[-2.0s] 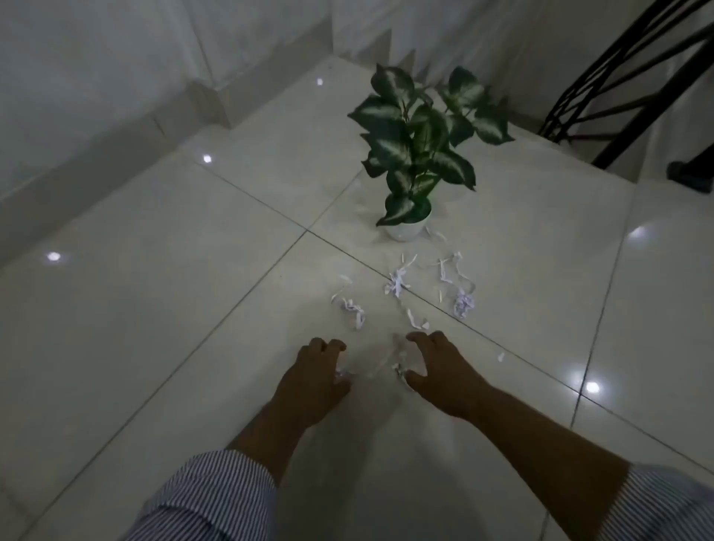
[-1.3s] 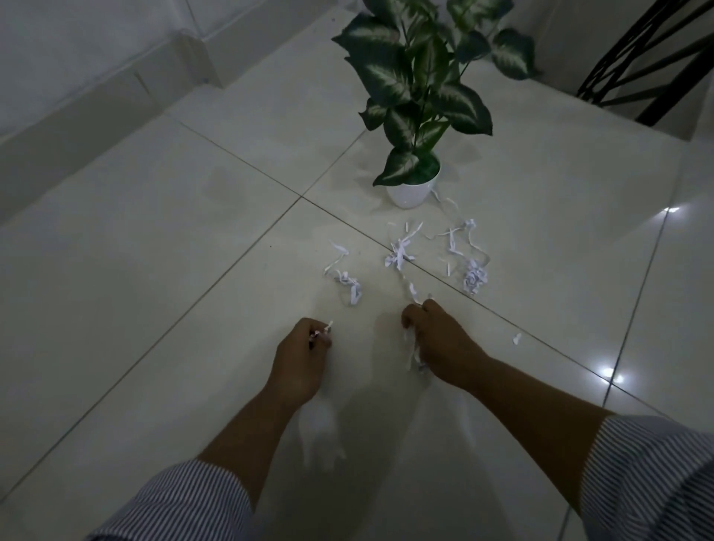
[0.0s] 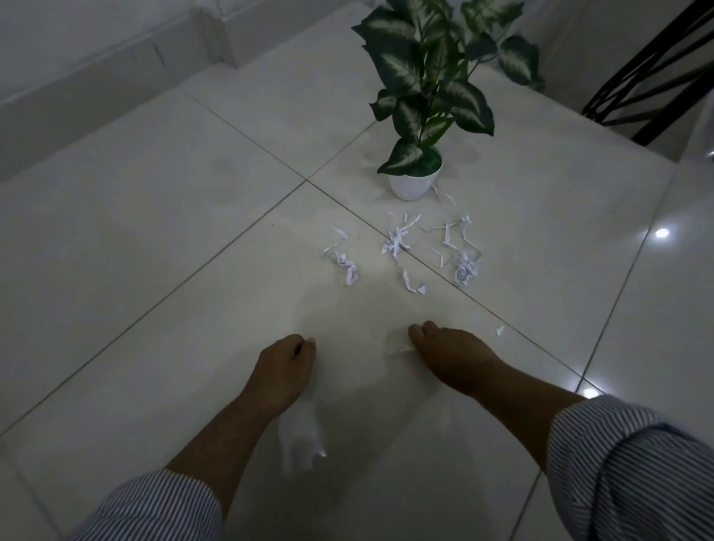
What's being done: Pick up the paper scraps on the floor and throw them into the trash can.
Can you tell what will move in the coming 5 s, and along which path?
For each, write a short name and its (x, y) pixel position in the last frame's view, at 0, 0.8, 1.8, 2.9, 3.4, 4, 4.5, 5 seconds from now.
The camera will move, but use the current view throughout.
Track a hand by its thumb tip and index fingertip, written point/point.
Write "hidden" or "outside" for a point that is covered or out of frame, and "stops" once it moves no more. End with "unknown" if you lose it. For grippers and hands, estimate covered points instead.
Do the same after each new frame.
translucent crumpled scrap: (402, 347) (78, 220) outside hidden hidden hidden hidden hidden
left hand: (308, 333)/(302, 358) outside outside outside unknown
right hand: (423, 345)/(413, 324) (86, 217)/(87, 244) outside outside unknown

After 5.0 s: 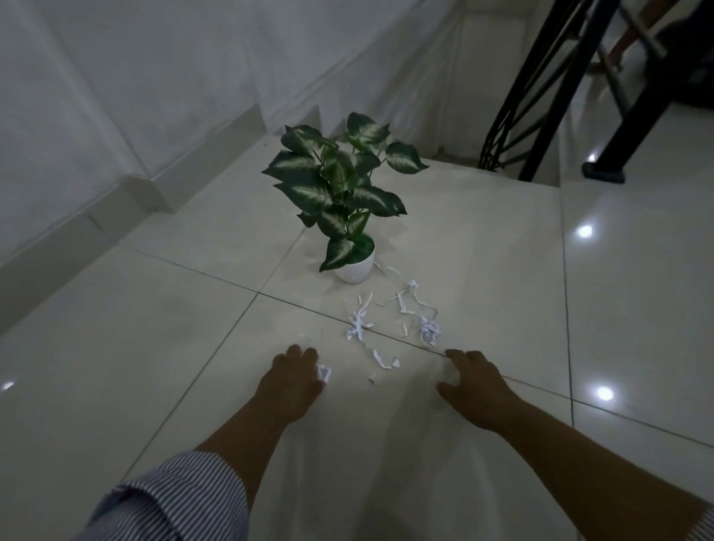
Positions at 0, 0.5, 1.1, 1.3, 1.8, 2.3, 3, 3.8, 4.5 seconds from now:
curled white paper scrap: (324, 373) (322, 357) (319, 386) (305, 387) (269, 400) (285, 400) hidden hidden hidden
bunch of white paper strips: (358, 321) (358, 321) (358, 321) (358, 321) (351, 322) (391, 327) (451, 357) (464, 360) (385, 372)
left hand: (328, 374)/(312, 364) (322, 362)/(318, 366) (320, 354)/(324, 391) (309, 360)/(305, 383) (288, 372)/(267, 384) (302, 370)/(282, 386) (390, 391)/(394, 347) (396, 360)/(386, 365) (325, 378)/(314, 392)
right hand: (436, 385)/(447, 352) (478, 394)/(460, 385) (419, 372)/(417, 384) (397, 356)/(383, 352) (358, 356)/(344, 327) (395, 329)/(390, 324) (453, 357)/(447, 352) (463, 342)/(458, 352) (370, 383)/(384, 365)

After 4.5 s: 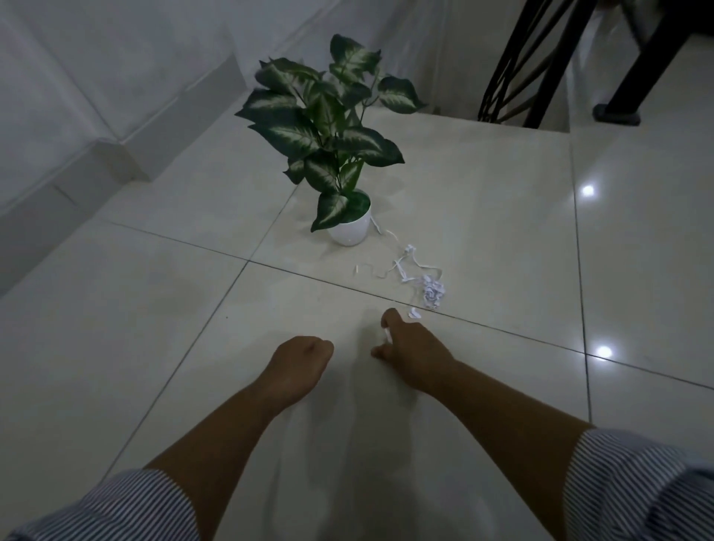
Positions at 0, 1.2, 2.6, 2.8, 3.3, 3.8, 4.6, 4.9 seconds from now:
bunch of white paper strips: (388, 335) (421, 319) outside outside hidden hidden hidden hidden
left hand: (325, 344)/(312, 358) (330, 345)/(313, 358) outside unknown
right hand: (373, 347)/(386, 328) (417, 327)/(415, 313) outside outside unknown

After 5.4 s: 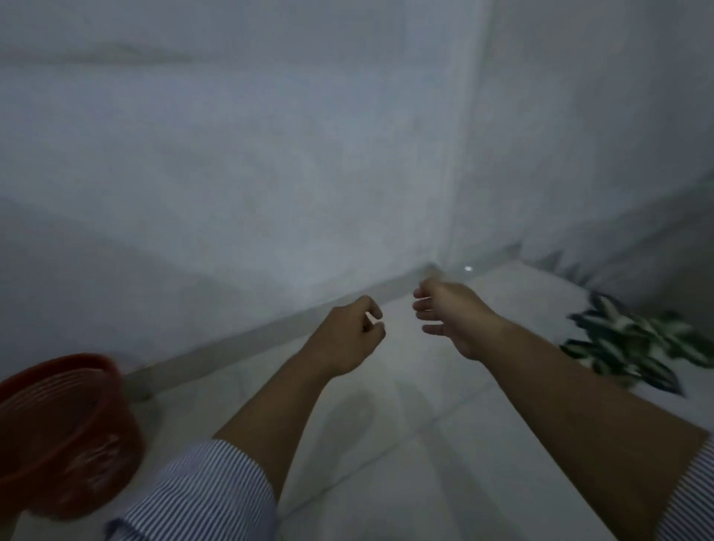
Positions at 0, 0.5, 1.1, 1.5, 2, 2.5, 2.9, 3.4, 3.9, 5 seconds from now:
tangled paper wad with long tail: hidden hidden (633, 470) (578, 453) (524, 436) (491, 446) (377, 394) (175, 357) (10, 383) hidden
left hand: (382, 323)/(380, 320) (564, 389)/(561, 387) (596, 472)/(587, 467) (575, 431)/(597, 465) (512, 430)/(523, 448) (484, 431)/(476, 427) (362, 384)/(353, 373) (177, 342)/(160, 351) (10, 369)/outside (113, 344)/(109, 360)
right hand: (420, 287)/(411, 297) (613, 403)/(599, 408) (645, 508)/(630, 492) (585, 456)/(580, 447) (607, 484)/(601, 472) (507, 450)/(497, 443) (393, 410)/(374, 419) (207, 362)/(200, 368) (49, 369)/(32, 372) (159, 333)/(151, 341)

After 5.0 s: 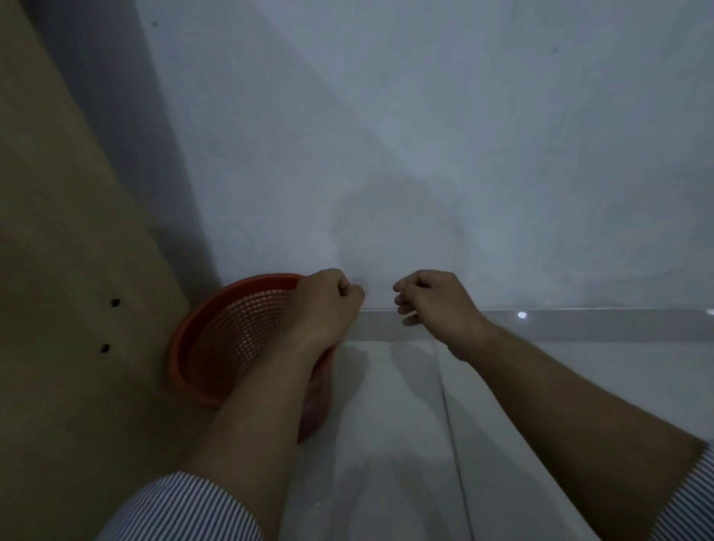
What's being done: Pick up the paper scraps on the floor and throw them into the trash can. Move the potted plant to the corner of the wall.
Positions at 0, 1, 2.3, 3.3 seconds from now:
left hand: (356, 284)/(348, 304) outside outside outside
right hand: (407, 288)/(394, 294) outside outside outside

